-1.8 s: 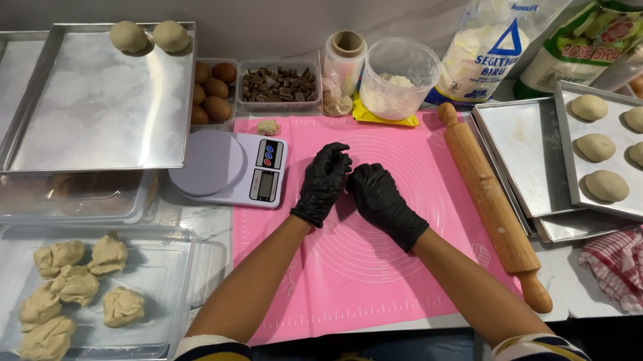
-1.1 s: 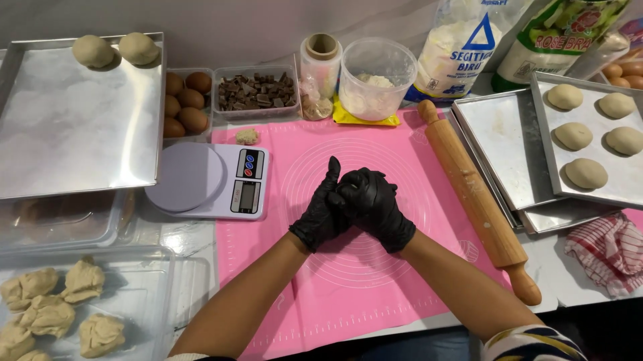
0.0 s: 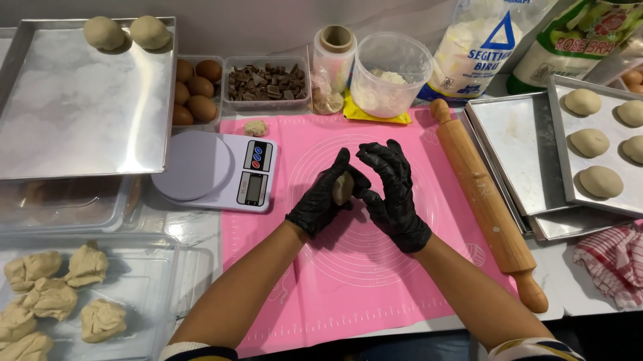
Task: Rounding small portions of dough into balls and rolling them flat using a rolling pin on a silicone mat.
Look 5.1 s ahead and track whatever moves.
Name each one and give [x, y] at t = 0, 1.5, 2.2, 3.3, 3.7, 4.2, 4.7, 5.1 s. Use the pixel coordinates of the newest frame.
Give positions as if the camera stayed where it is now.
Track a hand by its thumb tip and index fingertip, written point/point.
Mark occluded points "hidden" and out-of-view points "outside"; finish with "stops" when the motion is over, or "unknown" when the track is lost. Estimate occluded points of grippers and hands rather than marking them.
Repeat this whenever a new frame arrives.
small round dough ball: [344, 188] [361, 180] [340, 189] [350, 189] [353, 189] [348, 200] [339, 199] [344, 205]
left hand: [350, 161]/[357, 174] [313, 146]/[336, 139] [303, 146]/[320, 135] [297, 137]/[314, 132] [300, 135]/[316, 129] [303, 137]/[317, 131] [306, 139]/[320, 131] [310, 141]/[324, 134]
right hand: [359, 195]/[362, 152] [350, 174]/[344, 170] [329, 210]/[324, 183] [332, 211]/[327, 205] [344, 198]/[337, 171] [339, 214]/[331, 180] [328, 209]/[320, 185] [325, 218]/[322, 194]

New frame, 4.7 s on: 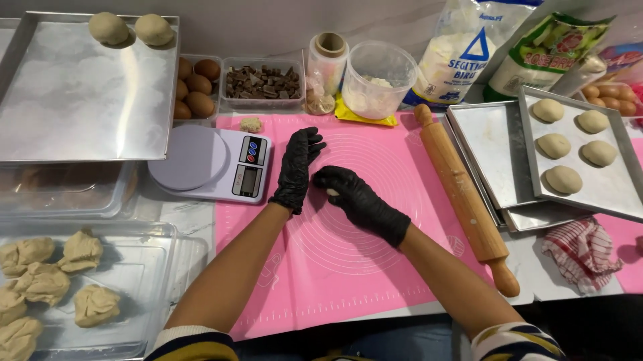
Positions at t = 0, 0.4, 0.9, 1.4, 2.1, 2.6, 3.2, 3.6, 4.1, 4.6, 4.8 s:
small round dough ball: [333, 191] [337, 196] [339, 200] [336, 194] [340, 191] [343, 190] [346, 188] [346, 182] [344, 190] stops
left hand: [302, 134]/[315, 128] [306, 136]/[318, 130] [307, 138]/[318, 130] [309, 139]/[319, 131] [316, 141]/[321, 129] stops
right hand: [322, 200]/[314, 177] [319, 209]/[316, 185] [332, 217]/[323, 188] [324, 206]/[330, 185] [330, 214]/[328, 194] [327, 208]/[326, 171] [334, 204]/[329, 170] [335, 192]/[337, 165] [333, 189]/[332, 176] [336, 198]/[334, 191] [333, 189]/[329, 175]

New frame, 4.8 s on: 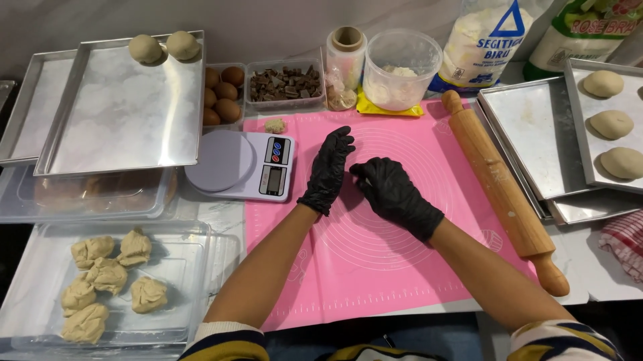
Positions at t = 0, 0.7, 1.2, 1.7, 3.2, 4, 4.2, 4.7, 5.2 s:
right hand: [357, 184]/[353, 171] [347, 210]/[337, 191] [367, 195]/[358, 154] [373, 201]/[354, 180] [375, 195]/[365, 155] [352, 182]/[346, 156] [363, 186]/[361, 138] [349, 201]/[338, 173] [357, 198]/[355, 167]

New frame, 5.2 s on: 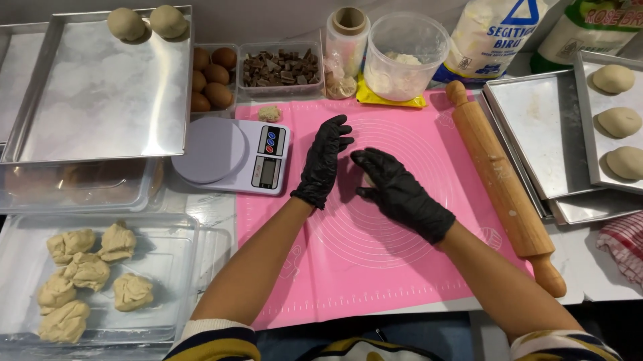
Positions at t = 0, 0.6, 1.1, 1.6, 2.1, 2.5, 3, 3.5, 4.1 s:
right hand: [355, 193]/[354, 160] [348, 214]/[347, 170] [366, 221]/[364, 178] [391, 178]/[377, 151] [370, 187]/[367, 154] [377, 194]/[370, 162] [366, 190]/[362, 164] [358, 190]/[352, 165] [342, 154]/[349, 119]

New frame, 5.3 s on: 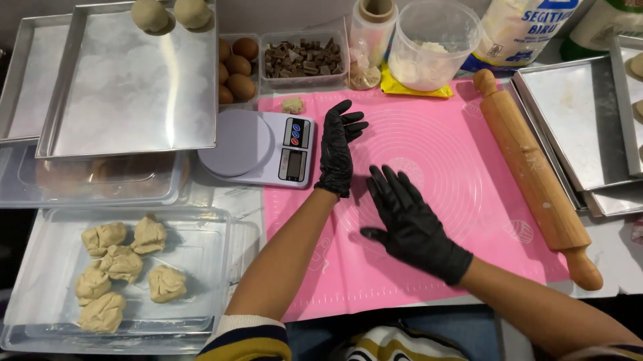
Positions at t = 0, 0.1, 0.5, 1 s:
right hand: [361, 234]/[368, 180] [361, 197]/[361, 147] [353, 201]/[378, 136] [357, 171]/[364, 127]

